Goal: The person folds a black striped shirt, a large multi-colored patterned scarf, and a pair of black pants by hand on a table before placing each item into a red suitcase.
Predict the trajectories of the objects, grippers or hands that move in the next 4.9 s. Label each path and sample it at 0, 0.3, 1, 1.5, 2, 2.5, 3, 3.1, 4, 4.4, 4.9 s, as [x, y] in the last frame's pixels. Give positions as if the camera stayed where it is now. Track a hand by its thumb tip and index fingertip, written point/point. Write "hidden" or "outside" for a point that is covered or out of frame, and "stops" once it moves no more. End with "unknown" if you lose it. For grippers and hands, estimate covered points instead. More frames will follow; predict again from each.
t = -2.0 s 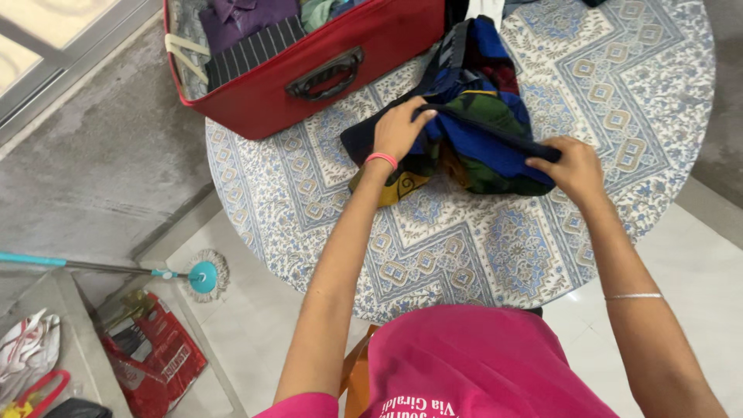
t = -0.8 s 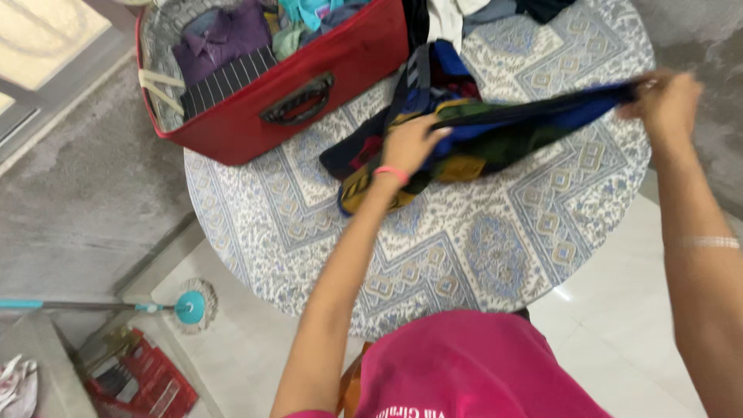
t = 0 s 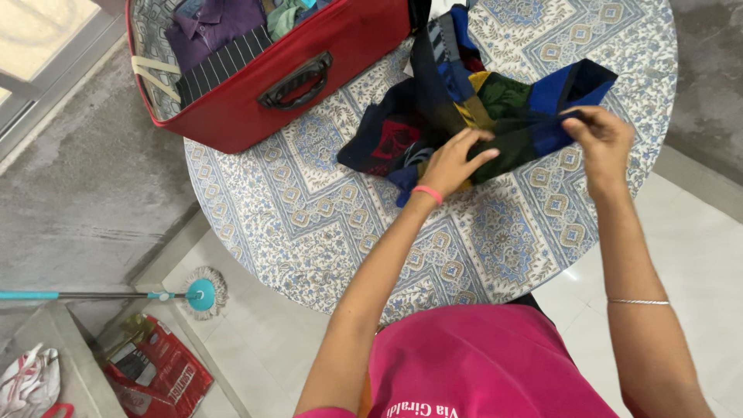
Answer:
multi-colored patterned scarf: [476, 110] [495, 124] [501, 113] [518, 48] [548, 91] [519, 106] [506, 112] [505, 111] [480, 139] [476, 150] [464, 162]
left hand: [495, 155]/[486, 134] [417, 147]/[417, 143] [436, 68]/[435, 71] [408, 65]/[399, 57] [478, 65]/[475, 60] [500, 126]/[497, 99] [414, 130]/[410, 117] [411, 125]/[407, 113] [336, 177]/[343, 166] [406, 172]/[404, 162] [399, 175]/[396, 167]
right hand: [570, 123]/[573, 114] [595, 157]/[602, 154] [576, 145]/[584, 143] outside outside [560, 80]/[567, 72] [569, 66]/[578, 66] [568, 69]/[577, 67] [540, 127]/[548, 108] [534, 134]/[549, 122] [508, 127]/[513, 111]

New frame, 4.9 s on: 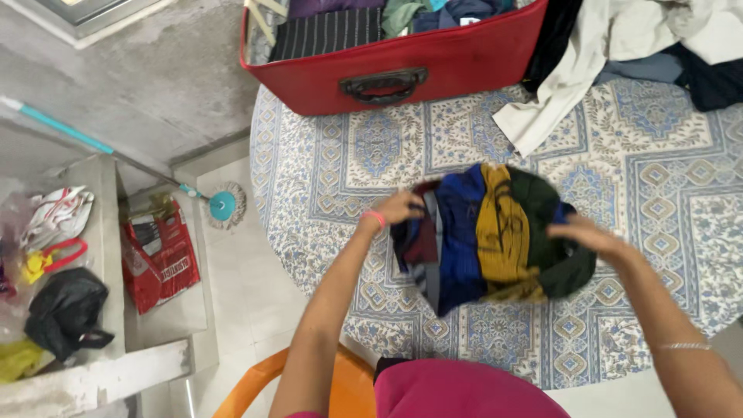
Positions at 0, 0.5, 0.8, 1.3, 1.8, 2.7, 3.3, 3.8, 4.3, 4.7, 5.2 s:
multi-colored patterned scarf: [488, 236] [507, 155] [505, 194] [499, 204] [503, 206] [511, 199] [489, 188] [500, 187] [504, 193] [495, 195] [490, 185]
left hand: [423, 215]/[425, 207] [342, 218]/[343, 211] [358, 256]/[359, 255] [413, 181]/[397, 160] [472, 238]/[481, 227] [468, 169]/[458, 170] [359, 98]/[352, 92] [375, 165]/[372, 160] [385, 176]/[386, 183] [363, 179]/[357, 180] [366, 168]/[366, 173]
right hand: [545, 228]/[560, 214] [623, 201]/[636, 185] [612, 248]/[623, 241] [502, 198]/[501, 186] [478, 172]/[488, 148] [523, 179]/[526, 166] [494, 168]/[502, 150] [527, 171]/[529, 162] [509, 202]/[508, 194] [496, 199]/[494, 191] [496, 183]/[494, 177]

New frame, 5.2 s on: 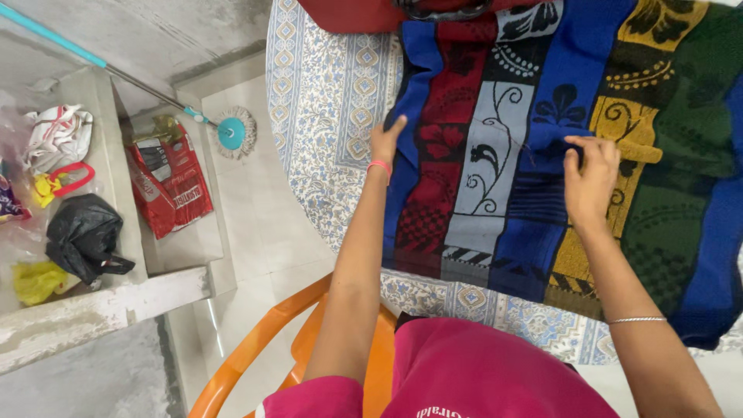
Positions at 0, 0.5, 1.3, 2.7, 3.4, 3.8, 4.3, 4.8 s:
multi-colored patterned scarf: [557, 151] [556, 164] [555, 175] [532, 133] [525, 135] [522, 142] [547, 135] [547, 136]
left hand: [404, 119]/[401, 124] [486, 157]/[476, 136] [413, 179]/[406, 168] [356, 173]/[355, 166] [355, 156]/[355, 150] [346, 159]/[319, 158] [386, 131]/[374, 128] [466, 119]/[461, 114]
right hand: [572, 152]/[570, 145] [432, 103]/[445, 82] [574, 60]/[581, 35] [607, 135]/[607, 133] [618, 129]/[636, 128] [668, 126]/[676, 124] [705, 98]/[714, 77] [479, 116]/[479, 108]

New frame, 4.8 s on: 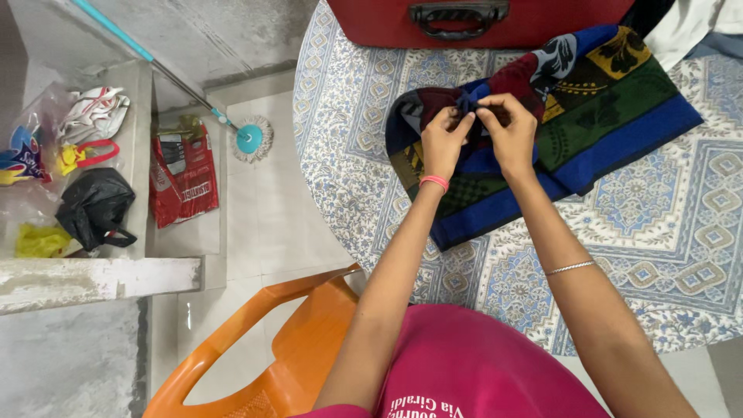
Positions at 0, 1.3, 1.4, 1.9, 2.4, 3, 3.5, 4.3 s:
multi-colored patterned scarf: [540, 134] [533, 140] [534, 137] [532, 146] [538, 150] [526, 156] [531, 147] [517, 151]
left hand: [472, 113]/[468, 110] [430, 84]/[423, 82] [439, 85]/[424, 84] [395, 95]/[389, 98] [460, 129]/[447, 114] [458, 142]/[478, 116] [419, 81]/[415, 65] [414, 58]/[408, 46]
right hand: [482, 110]/[482, 103] [541, 153]/[555, 148] [529, 157]/[547, 155] [516, 177]/[507, 164] [503, 136]/[498, 140] [489, 142]/[473, 125] [552, 189]/[584, 188] [553, 184]/[585, 182]

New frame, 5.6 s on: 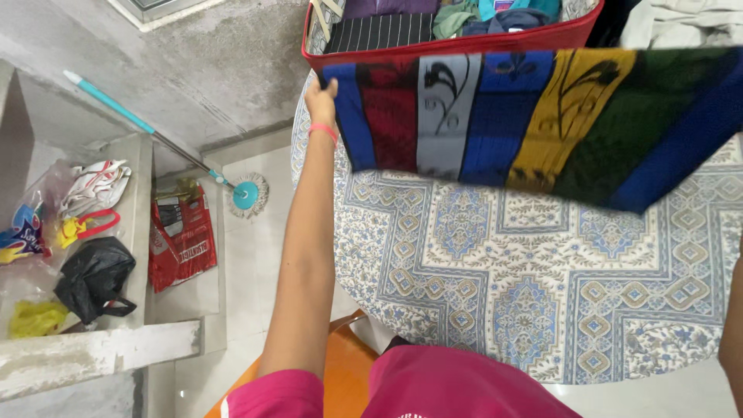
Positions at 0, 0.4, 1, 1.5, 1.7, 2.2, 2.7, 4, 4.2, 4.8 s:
multi-colored patterned scarf: [517, 118] [527, 137] [514, 192] [511, 189] [511, 189] [507, 188] [568, 180] [524, 202] [499, 206] [532, 203]
left hand: [336, 79]/[334, 72] [346, 168]/[347, 159] [368, 225]/[358, 213] [444, 223]/[436, 198] [431, 218]/[422, 199] [391, 195]/[380, 187] [613, 209]/[604, 173] [469, 207]/[457, 202] [442, 218]/[435, 213] [550, 239]/[536, 196]

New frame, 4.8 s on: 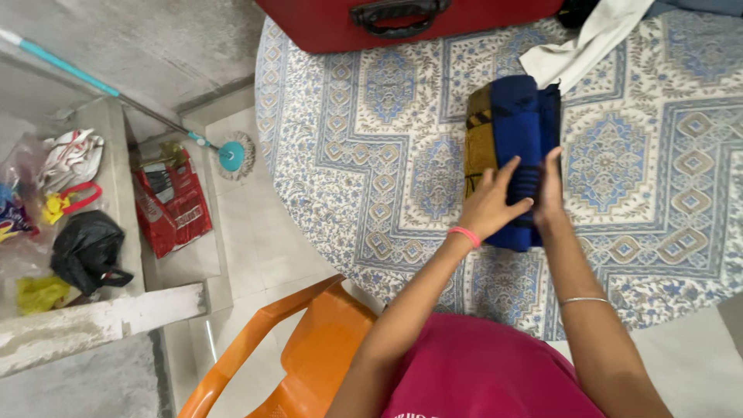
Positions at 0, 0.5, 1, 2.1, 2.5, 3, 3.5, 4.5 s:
multi-colored patterned scarf: [511, 163] [521, 164] [523, 160] [508, 175] [501, 163] [484, 88] [444, 45] outside
left hand: [528, 204]/[513, 157] [533, 199]/[533, 165] [511, 194]/[499, 162] [475, 202]/[487, 200] [429, 180]/[471, 177] [421, 149]/[403, 123] [353, 54]/[356, 33] outside
right hand: [556, 149]/[520, 159] [546, 164]/[569, 139] [524, 152]/[531, 127] [530, 185]/[521, 185] [534, 160]/[519, 153] [477, 119]/[519, 104] [497, 40]/[497, 26] outside

